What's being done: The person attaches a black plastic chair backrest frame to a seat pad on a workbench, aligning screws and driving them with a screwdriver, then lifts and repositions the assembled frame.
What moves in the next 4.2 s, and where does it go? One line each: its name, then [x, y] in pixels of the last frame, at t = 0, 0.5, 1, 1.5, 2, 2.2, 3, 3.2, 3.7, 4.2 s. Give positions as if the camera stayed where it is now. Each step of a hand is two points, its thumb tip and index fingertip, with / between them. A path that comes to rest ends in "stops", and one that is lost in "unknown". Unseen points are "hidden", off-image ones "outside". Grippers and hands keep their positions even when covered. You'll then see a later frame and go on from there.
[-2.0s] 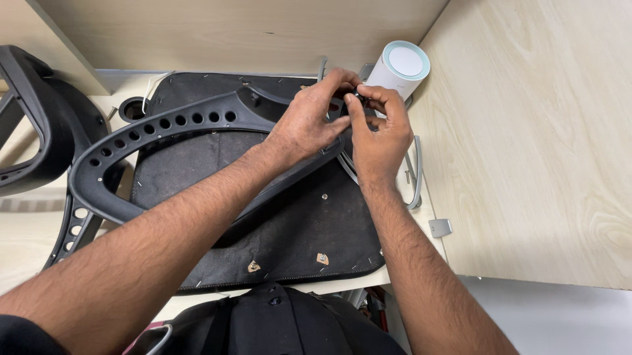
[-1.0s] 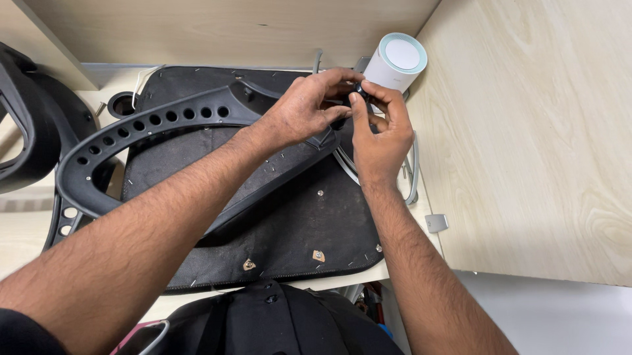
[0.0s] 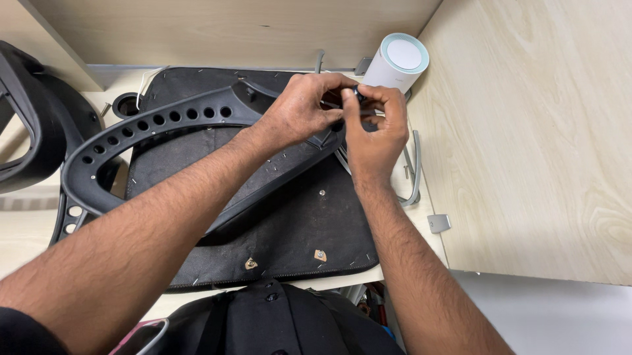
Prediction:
left hand: [350, 108]/[354, 87] [351, 113]/[352, 92] [350, 109]/[351, 89] [348, 108]/[353, 91] [350, 115]/[354, 95] [348, 114]/[360, 77] [350, 110]/[353, 87] [349, 109]/[347, 95] [337, 109]/[338, 101] [333, 116]/[334, 111]
right hand: [348, 96]/[360, 91] [347, 99]/[363, 92] [346, 97]/[361, 92] [345, 102]/[355, 92] [348, 102]/[360, 97] [346, 109]/[360, 96] [348, 102]/[367, 90] [347, 99]/[361, 91] [338, 97]/[355, 85] [335, 98]/[344, 90]

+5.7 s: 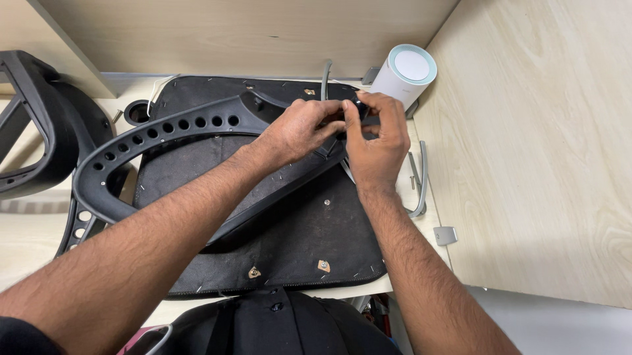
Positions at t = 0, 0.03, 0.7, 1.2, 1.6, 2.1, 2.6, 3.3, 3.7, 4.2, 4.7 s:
black-handled screwdriver: [359, 108] [360, 109] [364, 112] [357, 113] [360, 115] [366, 111] [358, 109] [354, 105] [352, 108] [357, 108] [339, 111]
left hand: [341, 125]/[343, 114] [342, 125]/[343, 115] [352, 126]/[350, 117] [349, 123]/[354, 108] [349, 124]/[354, 108] [353, 125]/[351, 111] [348, 123]/[349, 110] [348, 123]/[345, 106] [347, 122]/[348, 109] [349, 126]/[348, 116] [334, 128]/[333, 117]
right hand: [349, 107]/[361, 98] [348, 107]/[360, 99] [351, 110]/[367, 100] [348, 123]/[367, 101] [349, 121]/[373, 102] [360, 112]/[371, 99] [354, 118]/[368, 94] [349, 113]/[363, 93] [348, 115]/[361, 96] [348, 114]/[365, 97] [333, 119]/[347, 97]

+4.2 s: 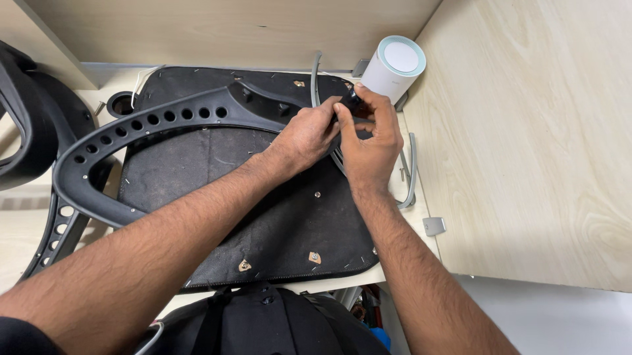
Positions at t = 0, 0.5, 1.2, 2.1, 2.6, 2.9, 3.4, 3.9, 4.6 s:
black plastic chair frame with holes: [230, 113] [231, 113] [203, 124] [198, 124] stops
black-handled screwdriver: [349, 102] [331, 104] [225, 78] stops
left hand: [341, 119]/[340, 110] [327, 122]/[326, 111] [228, 105]/[231, 98] [223, 103]/[228, 93] [223, 103]/[229, 93] [224, 102]/[230, 92] [223, 102]/[229, 91] [221, 106]/[221, 89] [224, 98]/[226, 81]
right hand: [339, 108]/[357, 90] [324, 113]/[339, 90] [228, 88]/[231, 58] [223, 85]/[229, 59] [224, 87]/[233, 61] [224, 85]/[233, 58] [225, 86]/[233, 59] [226, 90]/[227, 64] [227, 84]/[234, 65]

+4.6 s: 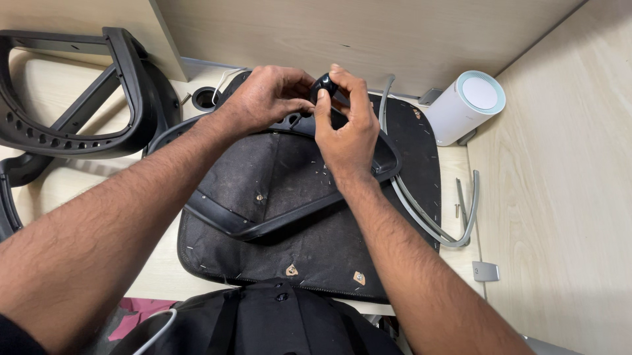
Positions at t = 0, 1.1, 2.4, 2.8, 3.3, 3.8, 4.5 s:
black-handled screwdriver: [320, 90] [316, 88] [279, 82] [260, 97] [263, 95] [260, 86] [259, 94]
left hand: [311, 105]/[314, 91] [309, 105]/[316, 90] [223, 139]/[232, 138] [225, 127]/[236, 130] stops
right hand: [321, 93]/[333, 77] [316, 88]/[321, 75] [275, 93]/[295, 61] [257, 106]/[277, 75] [259, 102]/[282, 72] [262, 85]/[277, 65] [256, 97]/[268, 76]

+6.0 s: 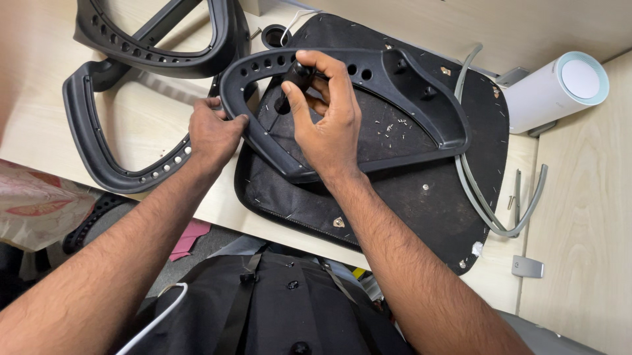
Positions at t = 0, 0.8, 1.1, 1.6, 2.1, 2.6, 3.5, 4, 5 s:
black-handled screwdriver: [293, 85] [297, 85] [303, 87] [302, 87] [291, 81] [297, 79] [324, 102] [322, 108] [327, 120]
left hand: [243, 119]/[218, 102] [264, 132]/[228, 111] [262, 133]/[227, 111] [261, 133]/[229, 109] [264, 127]/[232, 99] [266, 130]/[233, 101] [296, 158]/[222, 101] [293, 156]/[219, 104] [292, 157]/[219, 106]
right hand: [287, 86]/[302, 58] [288, 88]/[305, 59] [300, 87]/[317, 57] [307, 92]/[314, 59] [281, 81]/[294, 47] [290, 85]/[308, 45] [319, 108]/[332, 70] [310, 112]/[328, 79] [318, 120]/[340, 94]

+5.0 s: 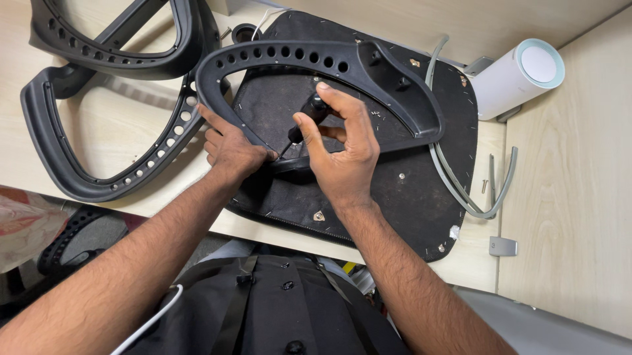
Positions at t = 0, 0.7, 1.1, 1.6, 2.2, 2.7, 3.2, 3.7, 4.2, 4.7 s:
black-handled screwdriver: [307, 117] [296, 114] [307, 122] [455, 93] [493, 113] [496, 117] [494, 116] [494, 119] [495, 114] [496, 114]
left hand: [274, 156]/[196, 108] [274, 158]/[195, 106] [272, 161]/[198, 115] [351, 144]/[340, 141] [407, 161]/[402, 149] [414, 162]/[410, 141] [413, 162]/[411, 149] [415, 163]/[414, 145] [415, 163]/[410, 150] [415, 163]/[411, 149]
right hand: [299, 118]/[318, 91] [290, 122]/[302, 88] [297, 135]/[322, 96] [438, 103]/[494, 75] [472, 123]/[536, 91] [475, 122]/[541, 98] [488, 118]/[535, 98] [481, 106]/[536, 103] [503, 111]/[539, 93] [500, 111]/[539, 94]

